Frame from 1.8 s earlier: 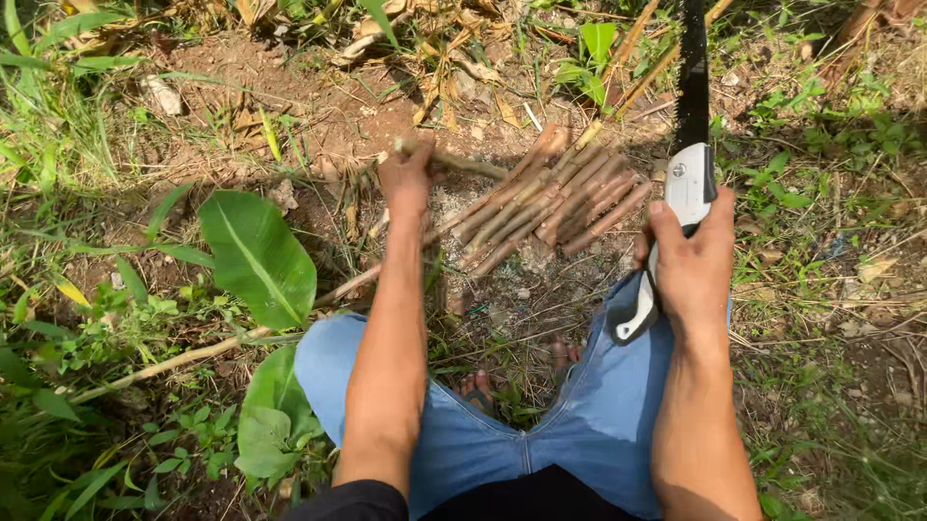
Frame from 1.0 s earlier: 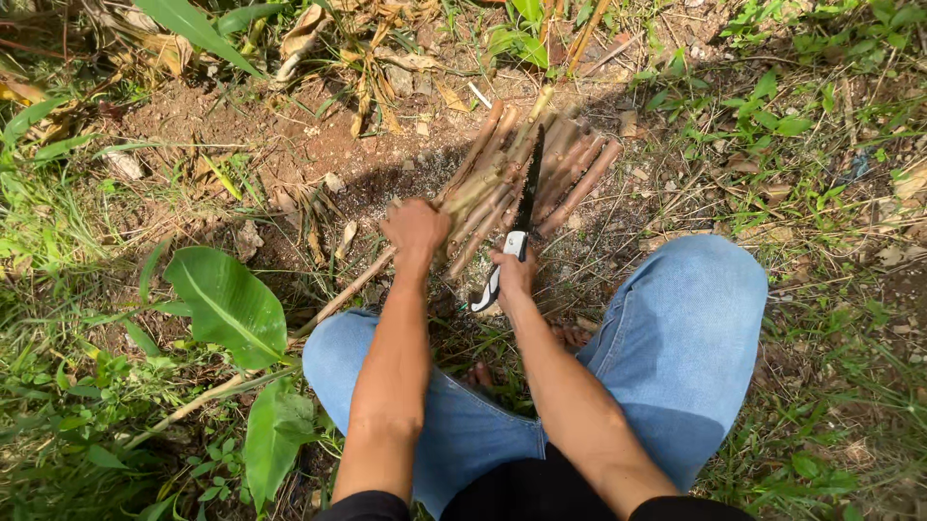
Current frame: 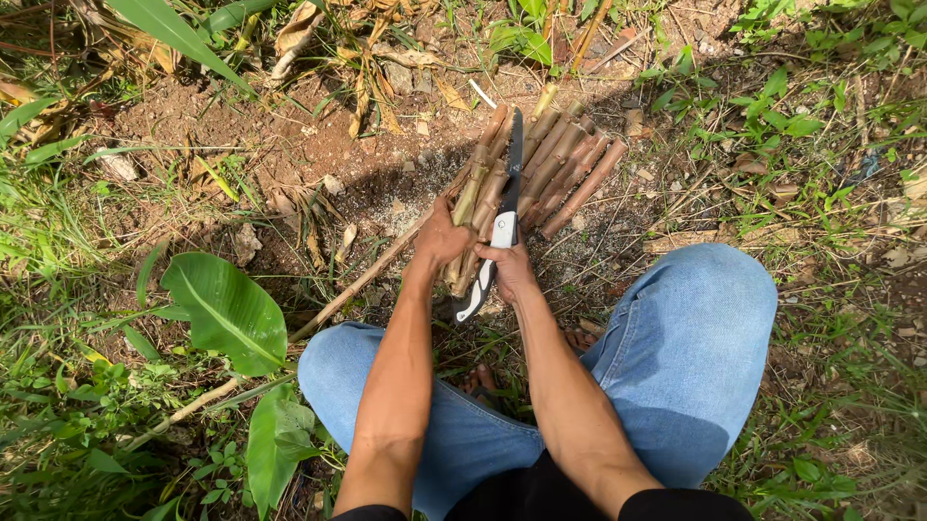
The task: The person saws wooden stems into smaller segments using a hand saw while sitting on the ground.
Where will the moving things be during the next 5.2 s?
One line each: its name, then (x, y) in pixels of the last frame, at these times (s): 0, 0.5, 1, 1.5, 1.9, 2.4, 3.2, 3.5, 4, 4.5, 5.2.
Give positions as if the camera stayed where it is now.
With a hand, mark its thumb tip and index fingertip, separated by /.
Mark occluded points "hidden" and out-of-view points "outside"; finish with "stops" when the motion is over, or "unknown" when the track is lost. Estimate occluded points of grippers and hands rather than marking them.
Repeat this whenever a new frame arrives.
folding hand saw with white and black handle: (505, 220) (528, 157) (493, 133) (543, 74) (563, 158) (571, 176) (602, 184) (592, 173) (610, 153) (469, 137) (424, 125)
long wooden stem: (327, 310) (327, 310) (327, 310) (327, 310) (327, 310) (327, 310) (327, 310) (327, 310) (335, 321) (314, 295) (303, 240)
short greenish stem segment: (468, 200) (515, 212) (467, 185) (504, 174) (512, 213) (554, 186) (531, 141) (543, 122) (505, 121) stops
bunch of short cut stem segments: (539, 181) (550, 196) (513, 187) (541, 161) (547, 167) (549, 160) (539, 162) (548, 156) (542, 167) stops
left hand: (475, 240)/(458, 213) (575, 164)/(580, 175) (556, 220)/(535, 226) (500, 233)/(487, 219) (492, 216)/(473, 208) (527, 227)/(512, 197) (506, 194)/(499, 171) (512, 173)/(508, 158) (441, 215)/(443, 206) (424, 203)/(429, 190) (476, 202)/(462, 193)
right hand: (474, 246)/(491, 226) (556, 166)/(531, 142) (492, 133)/(487, 129) (558, 101)/(542, 93) (540, 199)/(554, 172) (534, 196)/(556, 184) (577, 198)/(599, 190) (558, 195)/(581, 187) (576, 163)/(607, 160) (488, 165)/(467, 136) (443, 145)/(438, 128)

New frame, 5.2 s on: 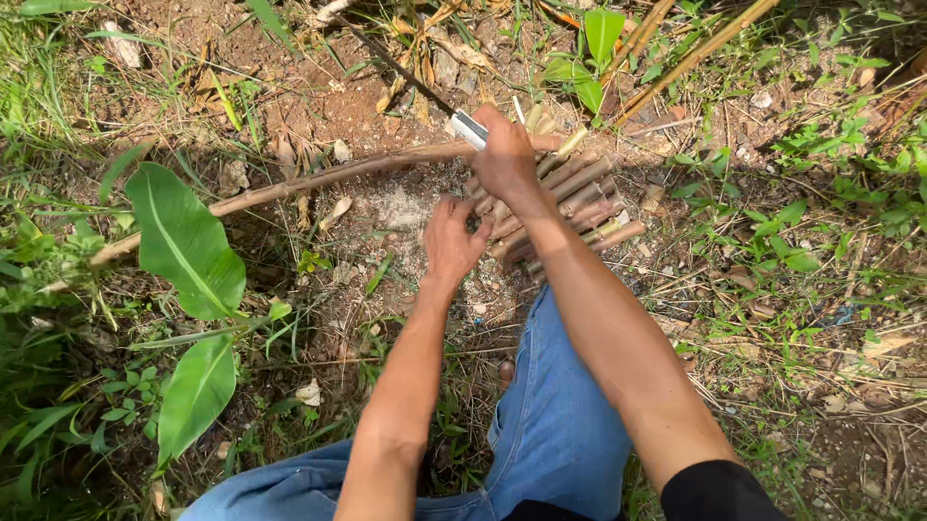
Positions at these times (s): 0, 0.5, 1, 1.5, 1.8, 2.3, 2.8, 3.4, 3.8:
folding hand saw with white and black handle: (461, 123) (476, 128) (496, 122) (508, 218) (481, 258) (533, 283) (534, 274) (729, 264) (754, 269)
long wooden stem: (297, 185) (336, 171) (244, 176) outside (539, 17) outside outside (584, 78) (580, 75)
left hand: (483, 214)/(474, 199) (490, 201)/(485, 181) (358, 148)/(355, 139) (458, 112)/(455, 101) (511, 139)/(508, 139) (531, 122)/(531, 111) (523, 111)/(515, 96) (481, 163)/(477, 169) (493, 196)/(500, 191)
right hand: (472, 150)/(473, 131) (471, 169)/(479, 146) (470, 170)/(487, 138) (461, 239)/(497, 213) (442, 270)/(460, 257) (498, 281)/(516, 278) (504, 280)/(520, 276) (649, 337)/(694, 272) (702, 360)/(723, 329)

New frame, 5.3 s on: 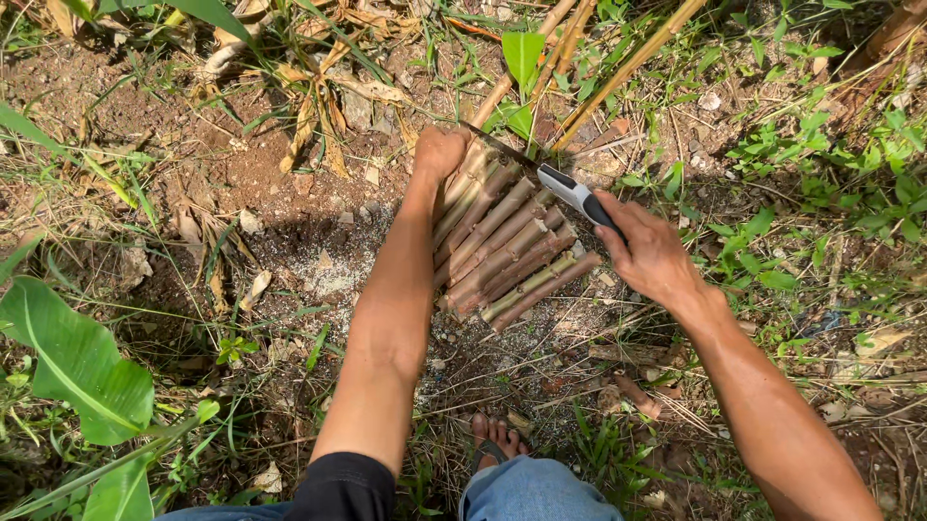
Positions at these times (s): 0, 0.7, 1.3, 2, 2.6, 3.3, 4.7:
folding hand saw with white and black handle: (550, 177) (518, 159) (418, 178) (180, 410) (163, 440) (151, 414) (188, 448)
long wooden stem: (533, 46) (520, 50) (450, 46) (269, 206) (254, 218) (255, 232) (241, 251)
left hand: (465, 140)/(461, 148) (450, 136)/(455, 153) (360, 195)/(363, 185) (177, 353)/(169, 330) (161, 335)/(173, 343) (158, 343)/(176, 348) (135, 356)/(152, 367)
right hand: (602, 231)/(596, 197) (574, 213)/(567, 204) (483, 235)/(473, 202) (241, 489)/(242, 431) (216, 503)/(214, 449) (209, 472)/(213, 420) (219, 498)/(233, 444)

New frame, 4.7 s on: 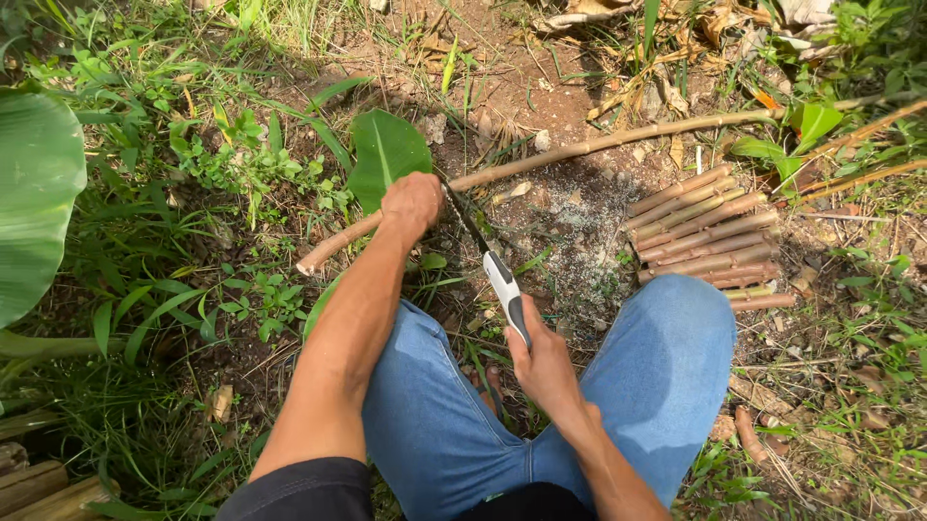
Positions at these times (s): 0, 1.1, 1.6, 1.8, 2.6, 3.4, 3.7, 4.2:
folding hand saw with white and black handle: (492, 262) (500, 204) (688, 224) (675, 226) (684, 225) (626, 146) (672, 177) (672, 187)
long wooden stem: (608, 140) (710, 126) (710, 126) (726, 111) outside (376, 119) (388, 122) (401, 123)
short reddish-brown stem segment: hidden (331, 214) (507, 222) (480, 195) (523, 103) (562, 218) (561, 210) (564, 202)
left hand: (424, 188)/(423, 204) (410, 184)/(414, 183) (540, 141)/(530, 143) (548, 171)/(534, 164) (557, 107)/(537, 119) (528, 157)/(517, 152) (514, 163)/(504, 161) (517, 161)/(503, 157)
right hand: (507, 307)/(518, 278) (506, 285)/(522, 252) (600, 271)/(612, 274) (601, 277)/(617, 280) (594, 262)/(607, 249) (589, 217)/(614, 196) (605, 217)/(619, 208) (605, 215)/(624, 213)

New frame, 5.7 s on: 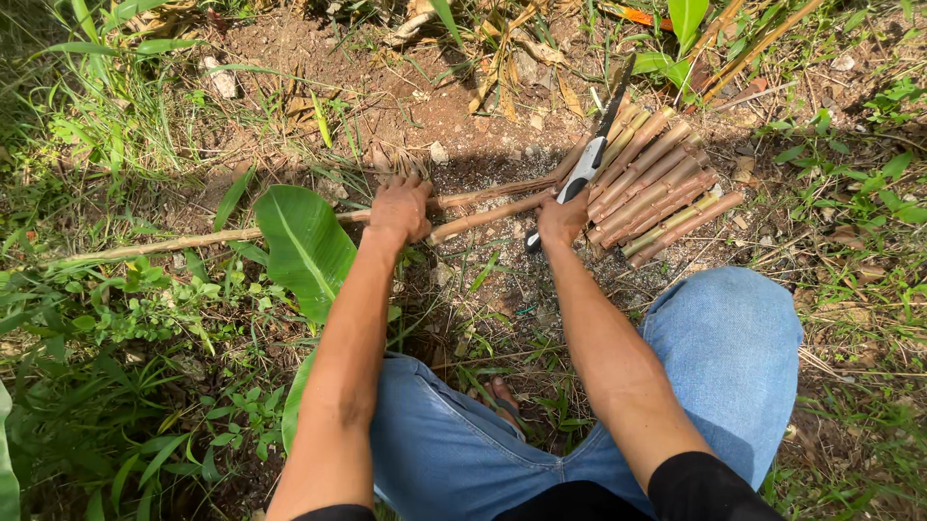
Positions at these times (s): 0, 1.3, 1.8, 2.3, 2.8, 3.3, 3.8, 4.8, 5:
folding hand saw with white and black handle: (592, 153) (575, 143) (452, 260) (453, 266) (450, 269) (439, 249) (449, 268) (436, 242) (438, 242)
long wooden stem: (290, 227) (287, 232) (275, 226) (272, 244) (279, 247) (273, 254) (287, 254) (282, 260) (288, 267)
short reddish-brown stem segment: (490, 214) (475, 199) (470, 209) stops
left hand: (431, 224)/(427, 189) (423, 218)/(416, 202) (414, 201)/(419, 198) (420, 203)/(417, 204) (422, 207)/(413, 210) (426, 208)/(413, 212) (408, 215)/(410, 221) stops
right hand: (547, 200)/(561, 189) (537, 197)/(555, 197) (469, 330)/(482, 288) (466, 333)/(477, 294) (468, 334)/(477, 295) (458, 312)/(468, 276) (466, 332)/(478, 294) (457, 315)/(467, 281) (458, 316)/(470, 281)

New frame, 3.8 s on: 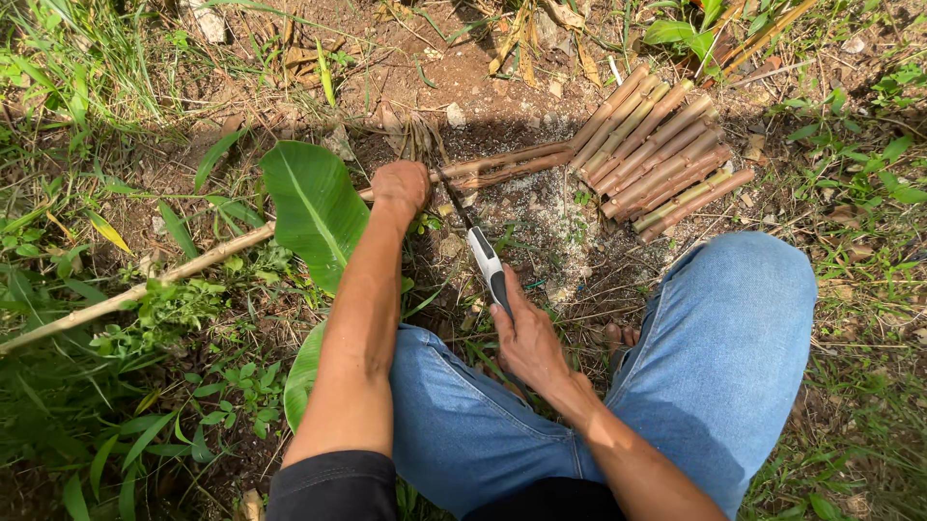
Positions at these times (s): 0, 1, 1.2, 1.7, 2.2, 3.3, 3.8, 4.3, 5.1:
folding hand saw with white and black handle: (478, 239) (465, 212) (466, 212) (463, 198) (447, 186) (533, 144) (549, 125) (555, 164) (576, 153)
long wooden stem: (282, 226) (278, 232) (285, 239) (290, 219) (293, 239) (287, 272) (284, 265) (304, 278) (325, 264)
short reddish-brown stem segment: (510, 172) (510, 172) (510, 172) (510, 172) (510, 172) (510, 172) (510, 172) (536, 187) (577, 165)
short brown stem segment: hidden hidden hidden hidden hidden (490, 202) (493, 171) (503, 185) (509, 165)
left hand: (413, 188)/(413, 195) (420, 186)/(416, 198) (421, 188)/(421, 198) (409, 184)/(410, 192) (407, 180)/(406, 189) (446, 198)/(446, 201) (466, 172)/(452, 147) (479, 191)/(479, 181) (504, 170)/(493, 133)
right hand: (496, 305)/(505, 267) (486, 288)/(494, 253) (487, 289)/(496, 254) (486, 281)/(493, 246) (474, 266)/(478, 232) (490, 203)/(510, 205) (488, 173)/(512, 177) (502, 221)/(517, 211) (517, 197)/(532, 191)

